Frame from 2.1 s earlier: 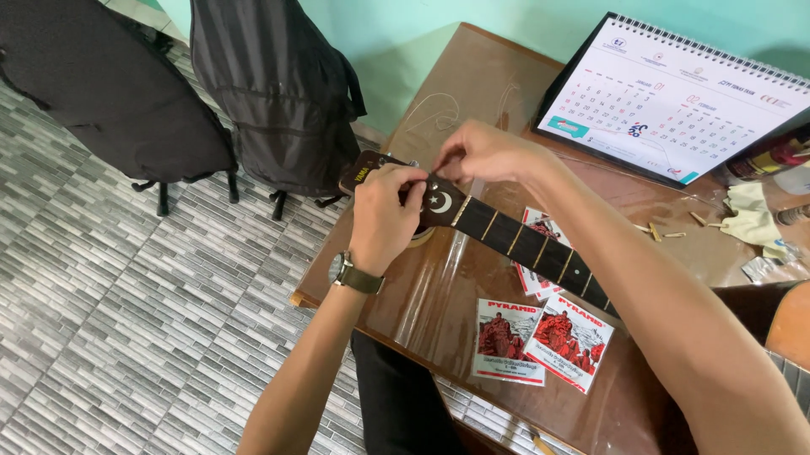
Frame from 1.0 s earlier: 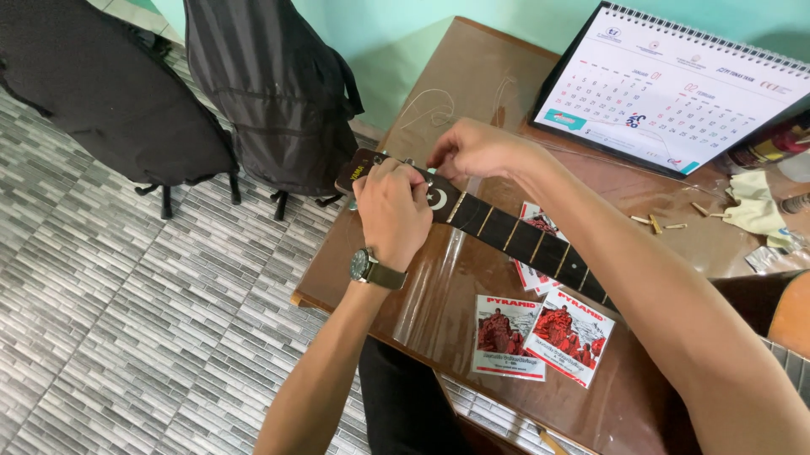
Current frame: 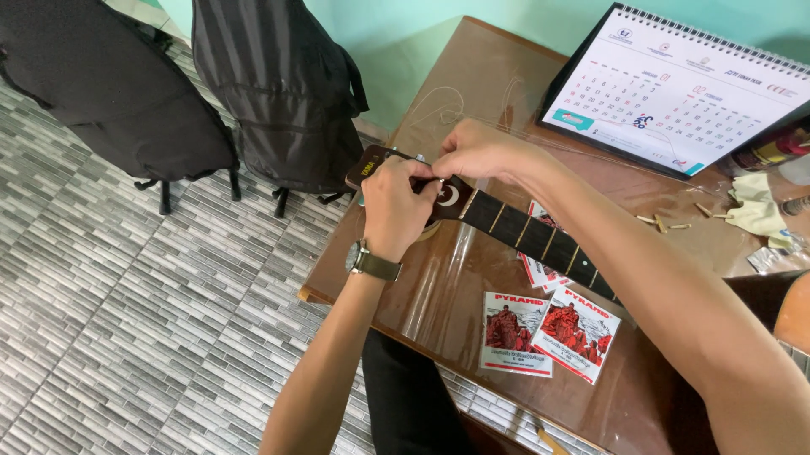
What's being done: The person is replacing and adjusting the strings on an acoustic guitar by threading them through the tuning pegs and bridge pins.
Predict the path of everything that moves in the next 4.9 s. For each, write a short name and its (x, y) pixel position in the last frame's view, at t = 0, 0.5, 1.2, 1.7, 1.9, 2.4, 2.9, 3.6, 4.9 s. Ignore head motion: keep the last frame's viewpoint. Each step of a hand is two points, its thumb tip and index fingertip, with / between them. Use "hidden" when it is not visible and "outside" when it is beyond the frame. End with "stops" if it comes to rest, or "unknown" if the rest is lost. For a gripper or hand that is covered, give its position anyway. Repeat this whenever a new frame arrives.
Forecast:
short piece of old string: (434, 178) (442, 179) (447, 160) (515, 177) (464, 217) hidden hidden hidden hidden
left hand: (436, 185)/(433, 178) (433, 185)/(432, 188) (450, 153)/(448, 159) (513, 176)/(509, 176) (455, 225)/(456, 231) (429, 192)/(428, 195) (426, 181)/(428, 175) (430, 186)/(432, 178) (430, 180)/(430, 184)
right hand: (440, 174)/(446, 175) (444, 174)/(443, 172) (446, 174)/(444, 173) (473, 204)/(485, 198) (473, 234)/(474, 240) (404, 305)/(400, 301) (456, 174)/(455, 172) stops

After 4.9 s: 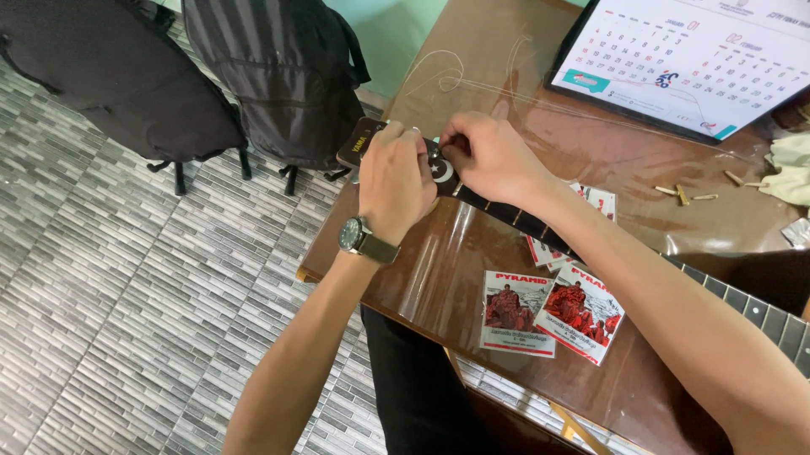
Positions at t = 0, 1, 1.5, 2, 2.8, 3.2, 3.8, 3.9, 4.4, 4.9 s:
short piece of old string: (437, 149) (437, 151) (433, 151) (434, 151) (432, 150) (438, 148) (464, 125) (479, 120) (481, 139) (516, 156)
left hand: (419, 156)/(419, 160) (420, 154)/(428, 158) (419, 156)/(429, 158) (417, 156)/(429, 162) (420, 154)/(419, 150) (437, 149)/(438, 145) (443, 116)/(440, 131) (461, 100)/(470, 117) (437, 140)/(445, 143) (502, 204)/(500, 205)
right hand: (445, 150)/(445, 147) (446, 158)/(443, 151) (438, 160)/(438, 153) (442, 158)/(438, 153) (436, 159)/(429, 154) (443, 159)/(438, 152) (439, 148)/(443, 138) (451, 144)/(454, 133) (498, 129)/(505, 140) (532, 166)/(505, 171)

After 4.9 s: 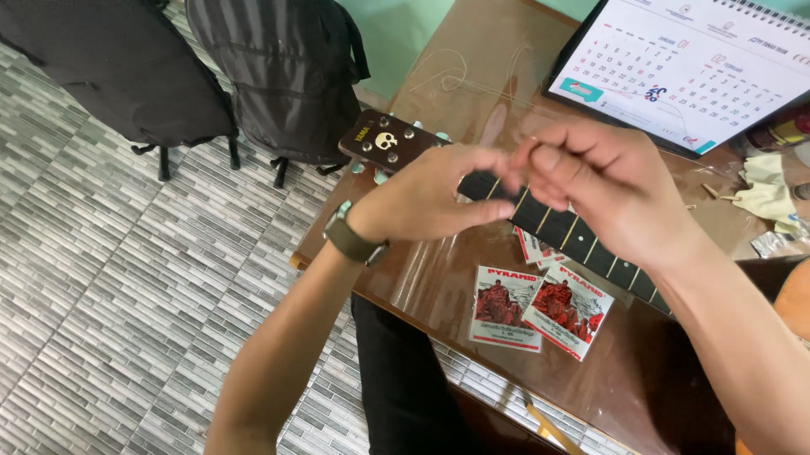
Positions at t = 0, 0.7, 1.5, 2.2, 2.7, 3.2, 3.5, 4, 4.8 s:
short piece of old string: (528, 145) (430, 156) (441, 104) hidden hidden hidden hidden hidden hidden
left hand: (510, 193)/(507, 195) (446, 171)/(458, 188) (595, 247)/(602, 222) (393, 107)/(394, 103) unknown
right hand: (543, 155)/(516, 160) (443, 156)/(424, 146) (450, 121)/(458, 128) (681, 281)/(669, 244) outside outside outside outside outside

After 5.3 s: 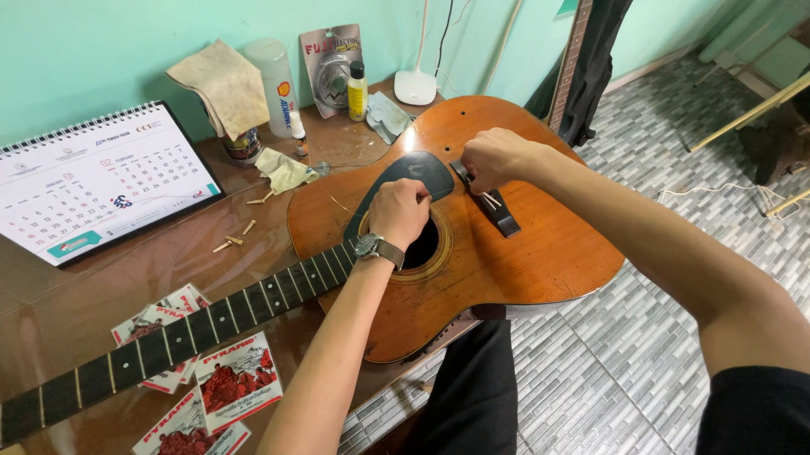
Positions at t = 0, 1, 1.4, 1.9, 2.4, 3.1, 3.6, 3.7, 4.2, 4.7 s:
thin metal guitar string: (423, 195) (426, 196) (439, 175) (441, 151) (461, 157) (470, 159) (478, 164) (475, 170) (474, 169) (465, 167)
left hand: (426, 198)/(430, 198) (426, 198)/(430, 198) (442, 177)/(443, 178) (429, 152)/(432, 167) (451, 160)/(453, 162) (474, 162)/(474, 163) (477, 165)/(476, 168) (474, 168)/(473, 171) (473, 164)/(470, 166) (464, 168)/(464, 170)
right hand: (479, 190)/(478, 181) (476, 176)/(486, 176) (493, 157)/(485, 152) (476, 161)/(470, 161) (493, 157)/(488, 154) (502, 161)/(491, 156) (480, 182)/(488, 177) (481, 179)/(488, 176) (480, 182)/(478, 177) (483, 179)/(481, 172)

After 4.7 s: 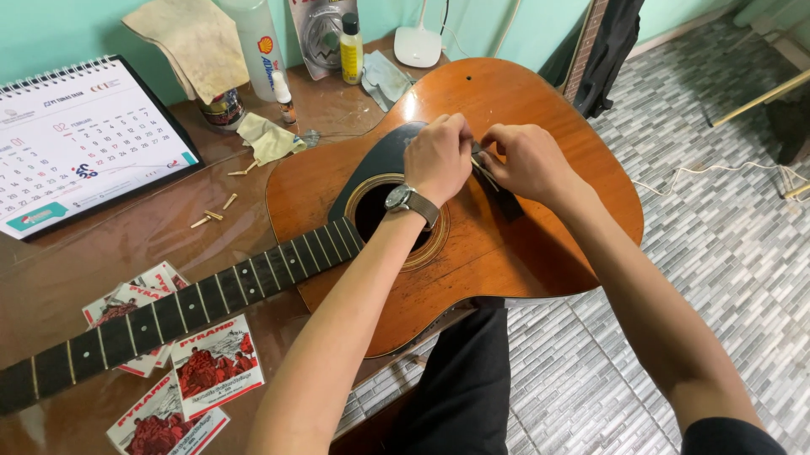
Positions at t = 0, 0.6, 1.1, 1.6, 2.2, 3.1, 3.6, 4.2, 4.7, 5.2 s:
thin metal guitar string: (468, 139) (478, 136) (480, 132) (423, 149) (272, 279) (262, 183) (230, 185) (299, 204) (311, 212) (368, 180)
cream bridge pin: hidden hidden hidden (485, 156) (224, 183) (214, 189) stops
left hand: (467, 141)/(466, 143) (477, 138)/(476, 140) (477, 133)/(472, 135) (432, 150)/(428, 152) (282, 281)/(285, 283) (211, 197)/(212, 210) (144, 211)/(140, 219) (294, 213)/(295, 218) (308, 214)/(309, 217) (443, 177)/(414, 189)
right hand: (487, 154)/(486, 146) (488, 150)/(484, 143) (486, 139)/(481, 136) (505, 141)/(483, 145) (229, 178)/(219, 180) (489, 153)/(492, 163) (480, 147)/(485, 154) (488, 145)/(491, 145) (491, 133)/(492, 133) (490, 132)/(489, 134)

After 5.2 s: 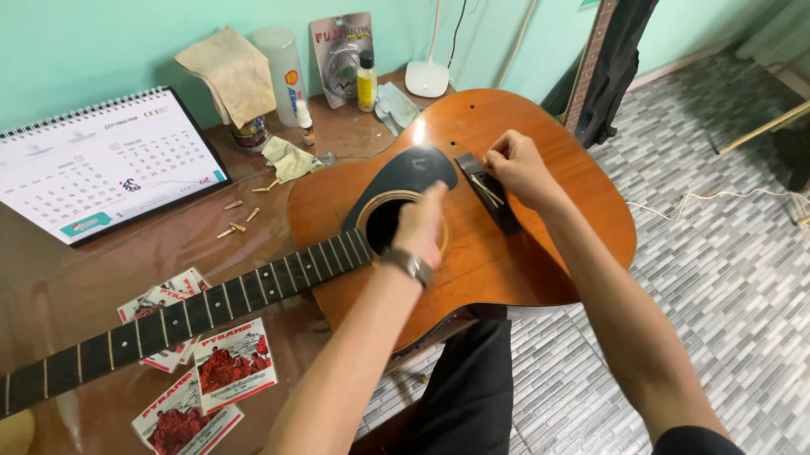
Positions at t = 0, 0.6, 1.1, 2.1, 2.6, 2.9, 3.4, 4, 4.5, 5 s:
thin metal guitar string: (377, 189) (430, 160) stops
left hand: (444, 187)/(418, 200) (431, 157)/(416, 172) (429, 160)/(421, 175) (439, 155)/(428, 166) (429, 157)/(420, 170) (431, 154)/(423, 168) (434, 153)/(419, 170) (442, 138)/(422, 161) (434, 151)/(423, 167) (437, 153)/(432, 165)
right hand: (488, 149)/(488, 151) (488, 152)/(486, 154) (494, 152)/(494, 147) (486, 171)/(488, 172) stops

